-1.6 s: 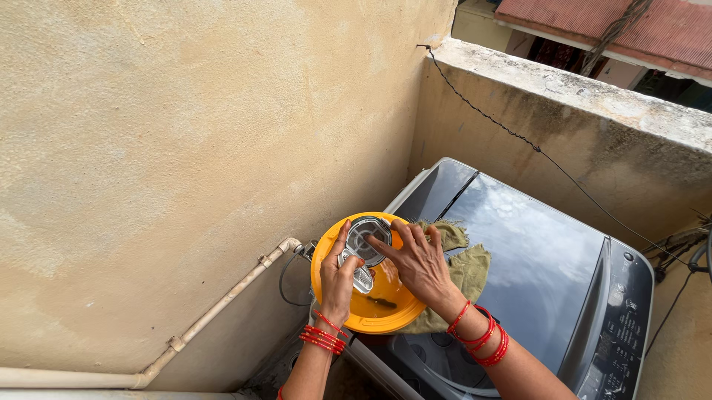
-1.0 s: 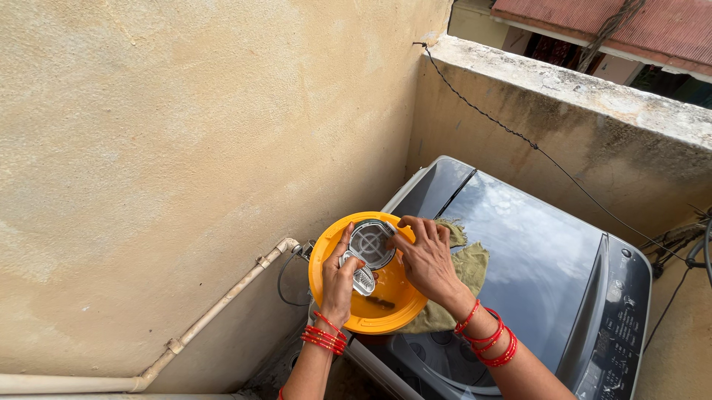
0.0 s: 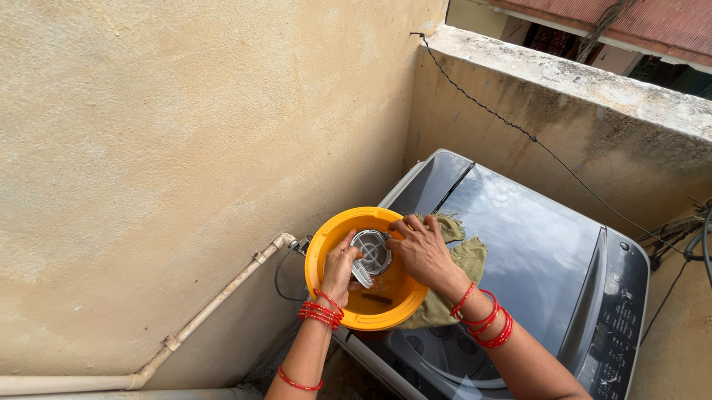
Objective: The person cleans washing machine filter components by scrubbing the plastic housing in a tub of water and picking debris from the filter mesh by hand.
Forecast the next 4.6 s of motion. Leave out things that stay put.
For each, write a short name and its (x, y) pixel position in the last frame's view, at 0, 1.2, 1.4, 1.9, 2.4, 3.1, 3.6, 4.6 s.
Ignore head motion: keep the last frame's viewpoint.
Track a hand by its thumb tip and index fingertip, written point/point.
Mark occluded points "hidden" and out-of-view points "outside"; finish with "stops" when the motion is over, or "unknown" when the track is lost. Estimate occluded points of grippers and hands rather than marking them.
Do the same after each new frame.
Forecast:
round hinged plastic lint filter: (368, 257) (351, 239) (351, 239) (354, 243) (357, 245) stops
left hand: (354, 250)/(353, 230) (340, 251)/(328, 213) (337, 252)/(327, 214) (340, 250)/(335, 214) (343, 250)/(341, 217) (344, 250)/(350, 220) stops
right hand: (402, 250)/(389, 244) (382, 250)/(380, 245) (385, 251)/(361, 231) (385, 252)/(354, 240) (389, 254)/(362, 240) (400, 256)/(367, 249) (401, 256)/(363, 248) (403, 259)/(382, 253)

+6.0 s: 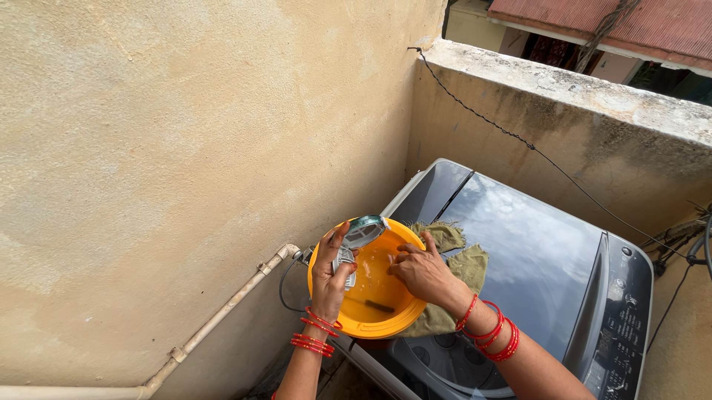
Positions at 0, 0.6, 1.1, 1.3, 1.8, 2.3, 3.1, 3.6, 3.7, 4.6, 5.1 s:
round hinged plastic lint filter: (356, 243) (361, 252) (360, 252) (359, 253) (361, 254) (361, 255) (361, 255) (362, 254) (363, 256) (359, 257) (359, 239)
left hand: (351, 264)/(351, 223) (348, 263)/(339, 225) (346, 263)/(338, 227) (345, 262)/(338, 226) (347, 263)/(340, 228) (349, 264)/(342, 229) (349, 264)/(342, 227) (346, 261)/(342, 229) (346, 262)/(343, 235) (345, 259)/(340, 233) (353, 260)/(350, 218)
right hand: (400, 274)/(390, 272) (377, 263)/(359, 236) (373, 266)/(359, 240) (372, 262)/(359, 237) (375, 266)/(359, 237) (376, 267)/(361, 242) (383, 265)/(371, 254) (395, 253)/(390, 257) (397, 260)/(392, 266) (400, 269)/(391, 268) (385, 246)/(386, 221)

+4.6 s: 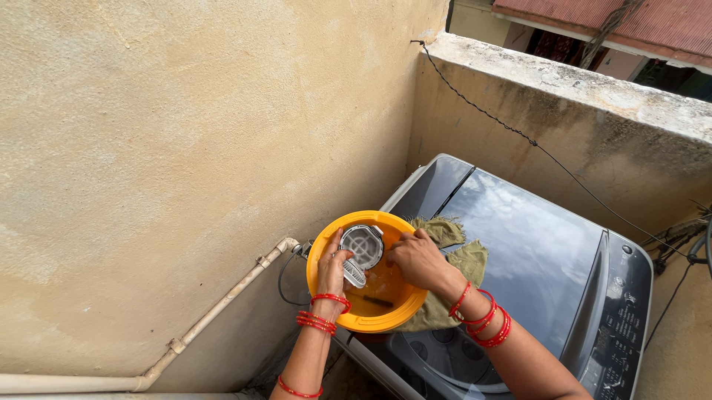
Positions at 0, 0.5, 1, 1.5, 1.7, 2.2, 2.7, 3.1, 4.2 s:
round hinged plastic lint filter: (359, 252) (360, 235) (359, 237) (362, 234) (362, 235) (337, 230) (333, 237) (330, 237) (338, 244)
left hand: (345, 255)/(341, 229) (354, 255)/(351, 213) (347, 249)/(322, 210) (344, 239)/(334, 208) (346, 240)/(334, 211) (334, 244)/(309, 201) (330, 253)/(305, 207) (326, 252)/(300, 210) (333, 257)/(308, 213)
right hand: (401, 265)/(391, 264) (386, 242)/(387, 217) (388, 218)/(383, 213) (388, 219)/(381, 213) (388, 220)/(380, 214) (383, 277)/(381, 272) (371, 284)/(367, 261) (371, 281)/(360, 261) (384, 232)/(383, 228)

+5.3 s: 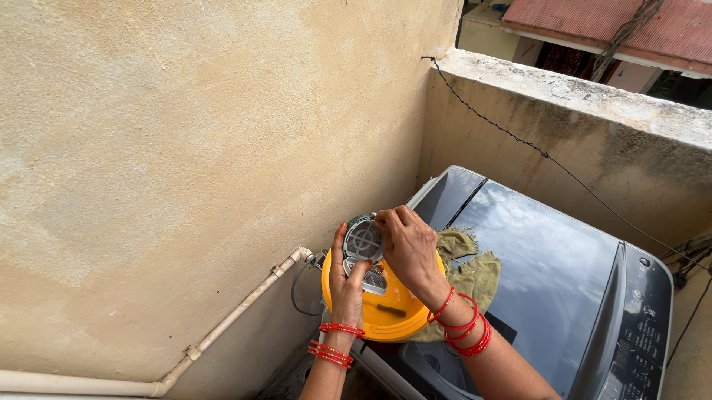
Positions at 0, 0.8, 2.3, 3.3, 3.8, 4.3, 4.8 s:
left hand: (365, 260)/(347, 223) (360, 269)/(344, 229) (373, 269)/(349, 230) (372, 270)/(346, 233) (376, 275)/(349, 236) stops

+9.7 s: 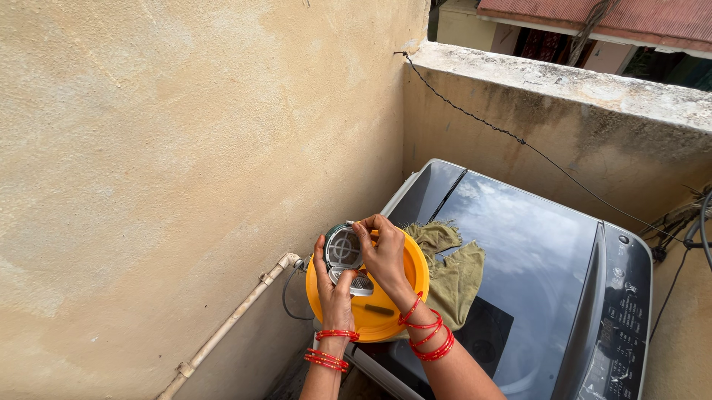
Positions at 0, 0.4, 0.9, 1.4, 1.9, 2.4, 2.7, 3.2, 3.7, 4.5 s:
round hinged plastic lint filter: (346, 258) (346, 257) (344, 259) (321, 261) (303, 258) (314, 265) (321, 263) (330, 261) (336, 262) (339, 261)
left hand: (351, 270)/(322, 236) (352, 273)/(324, 237) (347, 274)/(323, 238) (325, 276)/(293, 240) (309, 273)/(273, 237) (313, 279)/(283, 244) (317, 277)/(292, 242) (327, 277)/(299, 238) (338, 279)/(305, 240) (348, 278)/(312, 241)
right hand: (355, 223)/(360, 228) (352, 224)/(359, 231) (353, 225)/(356, 228) (359, 224)/(368, 227) (363, 243)/(368, 235) (381, 221)/(394, 227) (379, 228)/(382, 238) (370, 232)/(371, 237) (358, 228)/(367, 229) (348, 228)/(358, 231)

